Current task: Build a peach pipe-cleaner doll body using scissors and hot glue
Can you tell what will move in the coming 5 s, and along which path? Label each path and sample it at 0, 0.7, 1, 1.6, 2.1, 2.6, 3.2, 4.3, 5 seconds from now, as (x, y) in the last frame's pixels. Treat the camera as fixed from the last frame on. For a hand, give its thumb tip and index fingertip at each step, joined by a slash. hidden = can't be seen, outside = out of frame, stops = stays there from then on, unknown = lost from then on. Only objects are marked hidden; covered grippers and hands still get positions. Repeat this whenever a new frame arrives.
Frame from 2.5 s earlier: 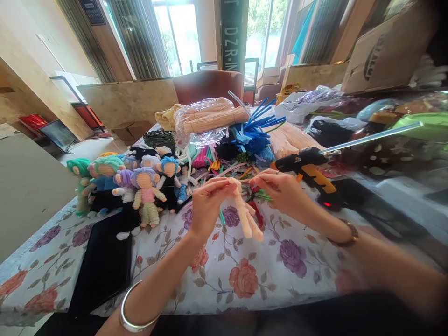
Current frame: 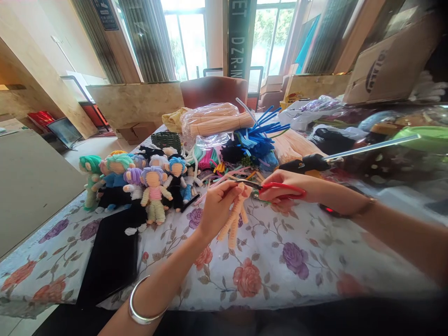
peach pipe-cleaner doll body: (237, 209) (237, 211) (237, 211) (237, 212) (239, 214) (242, 217) (238, 218) (241, 218) (243, 221)
red-handled scissors: (266, 189) (267, 187) (268, 187) (267, 191) (267, 192) (270, 194) (269, 195) (264, 206) (261, 210)
left hand: (243, 186)/(248, 195) (243, 185)/(246, 198) (242, 186)/(245, 199) (241, 186)/(244, 200) (244, 187)/(249, 192) (250, 195)/(255, 200) (249, 194)/(253, 205) (244, 194)/(249, 205) (247, 195)/(249, 198)
right hand: (259, 196)/(279, 199) (261, 193)/(279, 200) (261, 194)/(278, 195) (257, 199)/(278, 202) (256, 200)/(273, 204) (263, 202)/(274, 205) (262, 202)/(275, 207) (253, 211)/(271, 220) (255, 212)/(265, 221)

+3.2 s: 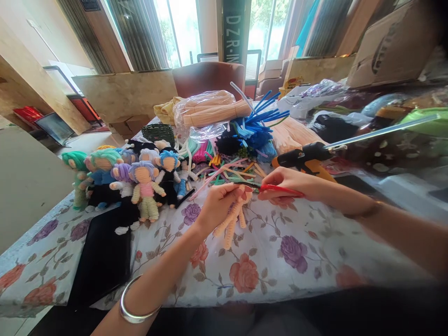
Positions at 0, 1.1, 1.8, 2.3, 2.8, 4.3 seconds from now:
red-handled scissors: (266, 189) (261, 200) (257, 205) (257, 206) (256, 206) (280, 201)
black smartphone: (357, 186) (357, 186) (357, 186) (357, 186) (357, 186) (369, 202)
left hand: (245, 188)/(249, 199) (240, 188)/(245, 199) (243, 189)/(245, 192) stops
right hand: (259, 196)/(272, 201) (249, 206)/(268, 214) (251, 207)/(262, 215) (252, 208)/(265, 217) (252, 208)/(266, 217) (391, 219)/(372, 197)

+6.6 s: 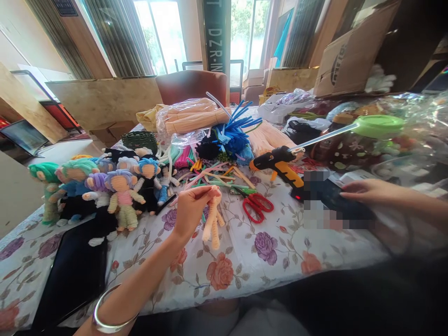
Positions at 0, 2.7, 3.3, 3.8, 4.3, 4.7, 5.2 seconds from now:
black smartphone: (337, 199) hidden (341, 194) (337, 194) (337, 194) (336, 193) (326, 195)

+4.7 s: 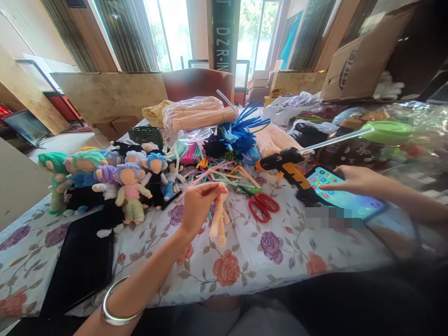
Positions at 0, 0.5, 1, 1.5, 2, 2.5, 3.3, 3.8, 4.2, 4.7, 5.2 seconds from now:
peach pipe-cleaner doll body: (219, 212) (219, 211) (224, 210) (230, 209) (221, 211) (242, 206) (240, 211) (227, 210) (217, 207) (217, 211) (221, 215)
red-handled scissors: (258, 203) (258, 203) (258, 203) (258, 203) hidden hidden hidden (257, 206) (257, 201) (248, 202) (247, 199)
black smartphone: (344, 195) (339, 196) (332, 198) stops

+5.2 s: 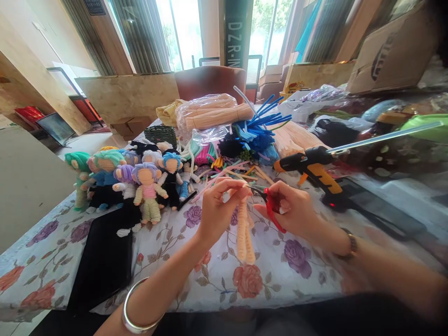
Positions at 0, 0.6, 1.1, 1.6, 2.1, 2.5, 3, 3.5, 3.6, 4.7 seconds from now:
peach pipe-cleaner doll body: (243, 219) (239, 221) (236, 220) (235, 221) (235, 223) (235, 222) (234, 222) (235, 220) (236, 218) (243, 215)
red-handled scissors: (270, 203) (270, 201) (270, 202) (270, 204) (270, 206) (271, 206) (270, 206) (275, 205) (276, 199) (264, 210)

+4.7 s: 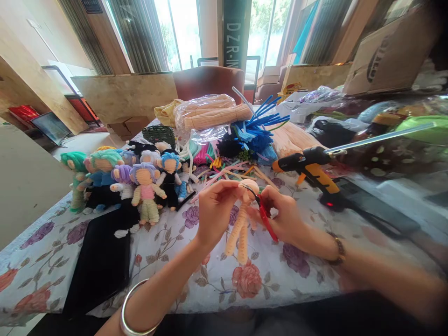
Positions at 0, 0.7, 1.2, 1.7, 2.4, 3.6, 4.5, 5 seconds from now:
red-handled scissors: (263, 210) (266, 207) (265, 209) (265, 210) (294, 223) (302, 228) stops
left hand: (247, 187)/(241, 188) (244, 189)/(242, 188) (244, 191)/(243, 188) (243, 191)/(245, 189) (243, 184)/(244, 182) (248, 186)/(249, 188) (254, 196)/(250, 198) (252, 195)/(248, 197)
right hand: (247, 209)/(267, 210) (248, 208)/(267, 208) (247, 212)/(265, 211) (247, 211)/(267, 211) (289, 223)/(296, 223) (395, 190)/(405, 209) (364, 187)/(365, 194) unknown

